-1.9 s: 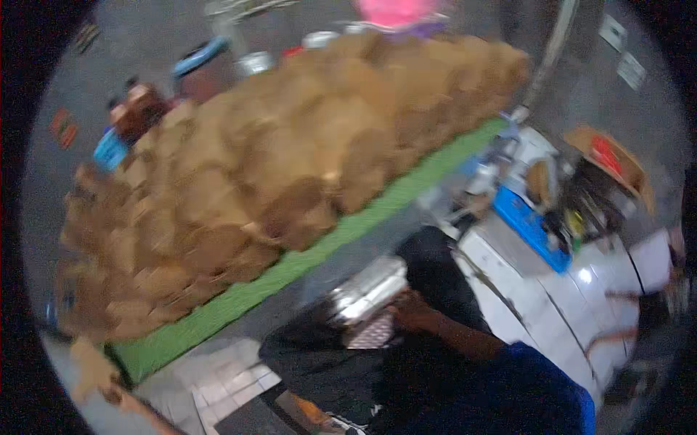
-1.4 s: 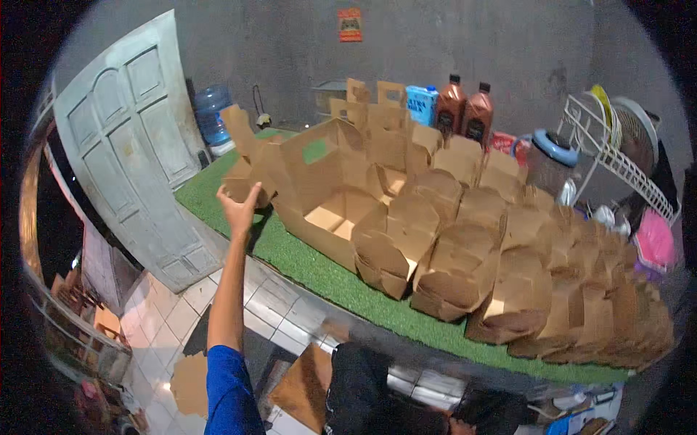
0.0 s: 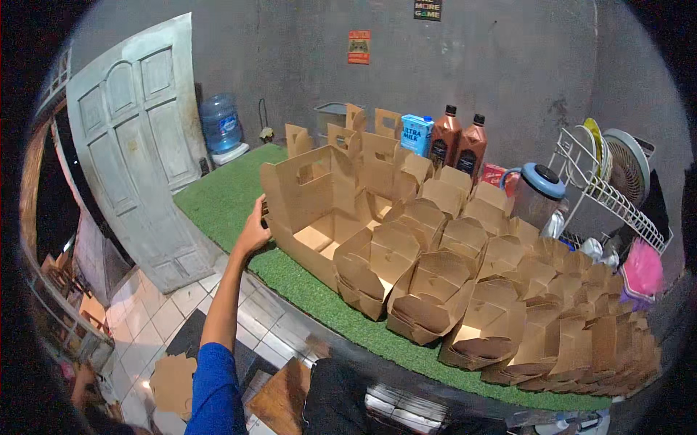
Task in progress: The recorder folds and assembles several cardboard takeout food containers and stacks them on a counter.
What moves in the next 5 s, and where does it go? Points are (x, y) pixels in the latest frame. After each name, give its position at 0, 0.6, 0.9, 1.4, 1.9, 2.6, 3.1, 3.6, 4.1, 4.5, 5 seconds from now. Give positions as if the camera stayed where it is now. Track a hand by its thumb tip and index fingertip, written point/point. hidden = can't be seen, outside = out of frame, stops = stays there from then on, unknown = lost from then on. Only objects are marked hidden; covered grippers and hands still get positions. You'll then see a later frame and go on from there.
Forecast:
left hand: (282, 224)/(266, 191) (282, 225)/(264, 195) (271, 219)/(259, 198) (271, 218)/(267, 210) (271, 220)/(269, 210) (267, 219)/(266, 212) (264, 217)/(262, 211) (263, 217)/(262, 211) (248, 208)/(246, 199) (249, 206)/(243, 201) (226, 201)/(220, 187)
right hand: outside/(427, 433) outside/(426, 433) outside/(425, 432) outside/(420, 434) outside outside outside outside outside/(399, 429) outside/(394, 428) outside/(415, 427)

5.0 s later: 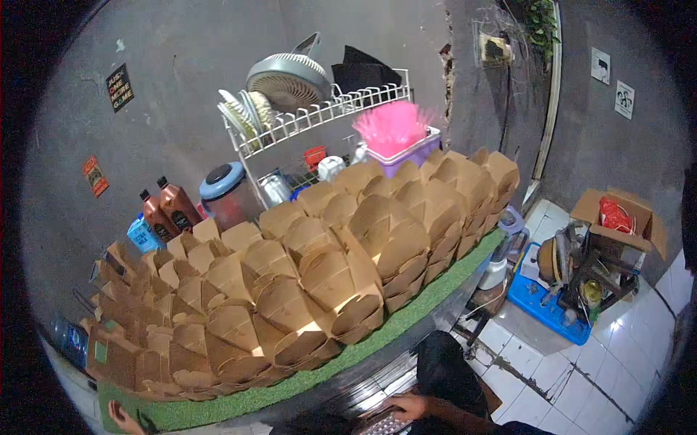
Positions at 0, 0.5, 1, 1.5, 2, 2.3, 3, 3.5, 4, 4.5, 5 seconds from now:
nested cardboard takeout containers: (390, 248) (390, 248) (391, 259) (424, 191) (334, 160) (341, 172) (338, 182) (341, 185) (345, 203) (319, 128) (314, 152)
cardboard takeout container: hidden hidden hidden (365, 254) (365, 254) (365, 254) (365, 254) (365, 254) (367, 257) (318, 206) (318, 199)
left hand: (117, 401)/(106, 395) outside outside outside outside outside outside outside outside outside outside
right hand: (391, 416)/(381, 405) (411, 291)/(378, 243) (418, 275)/(402, 272) (490, 232)/(473, 209) (367, 167)/(343, 158) (376, 183)/(350, 168) (377, 187)/(340, 177) (381, 190)/(344, 188) (369, 234)/(345, 212) (361, 132)/(339, 127) (340, 169)/(328, 170)

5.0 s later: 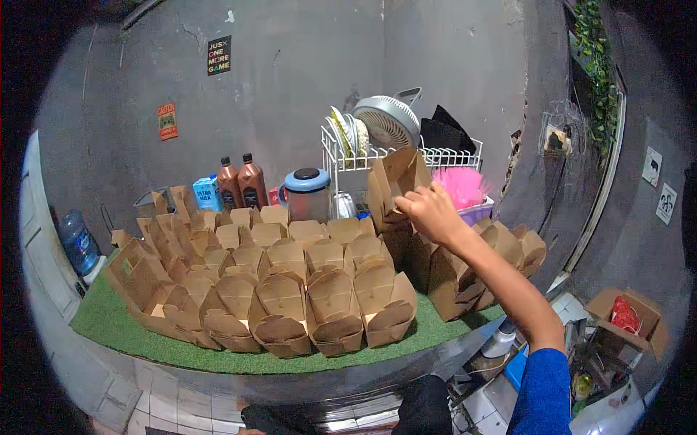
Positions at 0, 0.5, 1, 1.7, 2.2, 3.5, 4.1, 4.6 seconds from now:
nested cardboard takeout containers: (397, 187) (395, 195) (390, 200) (393, 205) stops
nested cardboard takeout containers: (455, 285) (455, 285) (455, 285) (455, 285) (460, 279) (477, 205) (462, 208) (454, 213)
left hand: outside/(262, 433) outside/(270, 433) outside/(269, 433) outside outside outside stops
right hand: (412, 207)/(402, 204) (410, 207)/(394, 194) (404, 208)/(386, 202) (405, 214)/(407, 193) (461, 256)/(440, 240) (489, 223)/(479, 216) (483, 222)/(470, 214) (475, 209)/(466, 207)

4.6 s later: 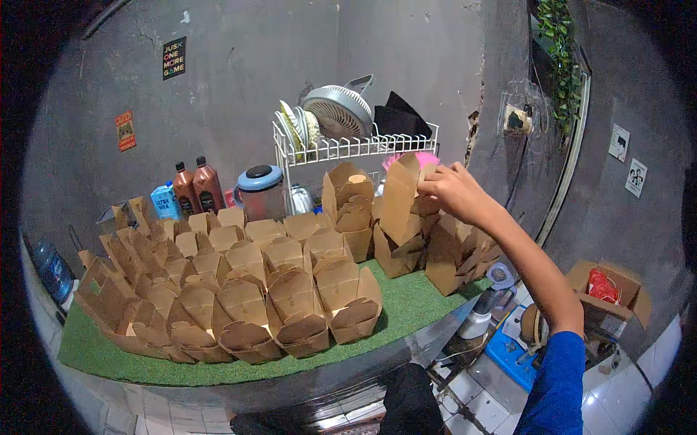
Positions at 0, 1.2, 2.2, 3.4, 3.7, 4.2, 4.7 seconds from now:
nested cardboard takeout containers: (408, 199) (404, 197) (434, 191) (410, 223) (408, 225) (418, 237) (491, 308)
cardboard takeout container: (397, 252) (397, 252) (414, 256) (406, 265) (404, 268) (416, 284) (486, 336)
left hand: outside outside/(343, 434) (421, 274)/(404, 253) (417, 293)/(409, 273) (419, 294)/(412, 274) (419, 299)/(388, 272) (469, 363)/(431, 303)
right hand: (434, 193)/(424, 192) (433, 192)/(415, 187) (452, 183)/(447, 165) (416, 245)/(409, 239) (422, 246)/(412, 243) (440, 255)/(425, 250) (528, 343)/(518, 334)

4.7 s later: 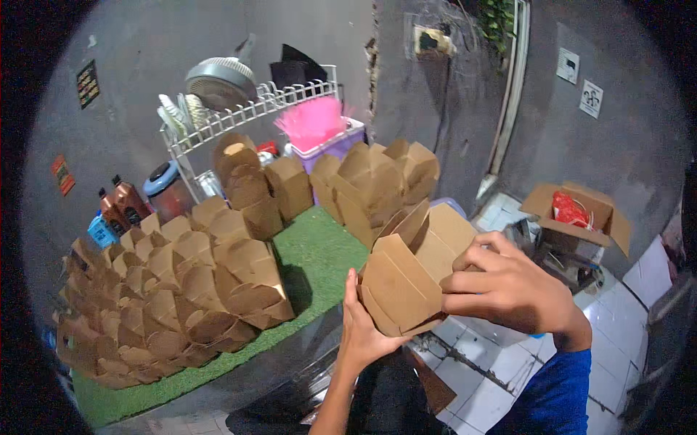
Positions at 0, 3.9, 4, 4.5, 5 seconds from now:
nested cardboard takeout containers: (414, 266) (351, 382) (344, 374) (342, 246) (389, 330)
cardboard takeout container: (403, 310) (351, 402) (343, 398) (345, 279) (397, 353)
nested cardboard takeout containers: (372, 201) (365, 210) (364, 211) (377, 191) (352, 82)
left hand: (414, 327)/(344, 269) (351, 417)/(334, 386) (347, 412)/(329, 380) (371, 292)/(297, 253) (411, 368)/(331, 330)
right hand: (468, 311)/(450, 301) (382, 203)/(366, 199) (382, 207)/(366, 202) (402, 217)/(374, 197) (384, 131)/(373, 116)

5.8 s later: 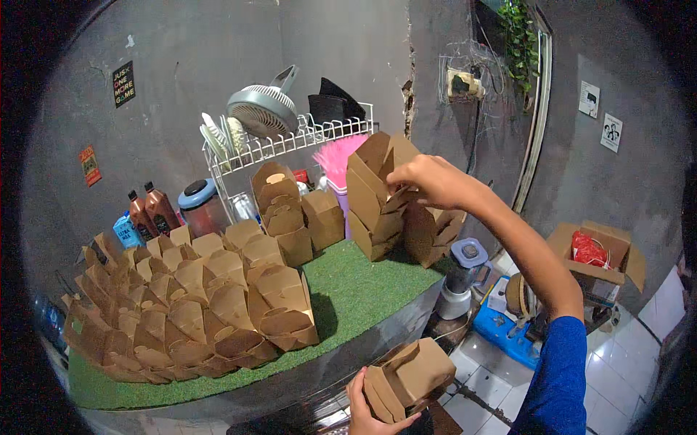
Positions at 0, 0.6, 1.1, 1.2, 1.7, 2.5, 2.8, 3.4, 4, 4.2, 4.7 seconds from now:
nested cardboard takeout containers: (405, 381) (402, 382) (402, 379) (401, 378) (401, 374) (402, 379) (401, 379) (398, 379) (393, 318) (364, 261) (338, 234)
cardboard takeout container: (416, 389) (414, 390) (413, 387) (413, 386) (412, 382) (412, 392) (410, 393) (405, 396) (398, 337) (368, 294) (344, 263)
nested cardboard takeout containers: (380, 177) (384, 175) (377, 181) (375, 186) (371, 182) (379, 200) (379, 202) (375, 207) (374, 208) (374, 197) (379, 206)
cardboard takeout container: (376, 236) (376, 236) (376, 236) (376, 236) (372, 236) (378, 240) (378, 241) (380, 246) (376, 248) (379, 248) (387, 247)
right hand: (415, 200)/(390, 187) (421, 195)/(394, 178) (412, 191)/(383, 177) (405, 191)/(379, 178) (391, 192)/(373, 182) (394, 213)/(375, 202) (401, 215)/(380, 208) (388, 222)/(371, 218) (392, 221)/(379, 216) (397, 215)/(381, 208) (409, 231)/(406, 199)

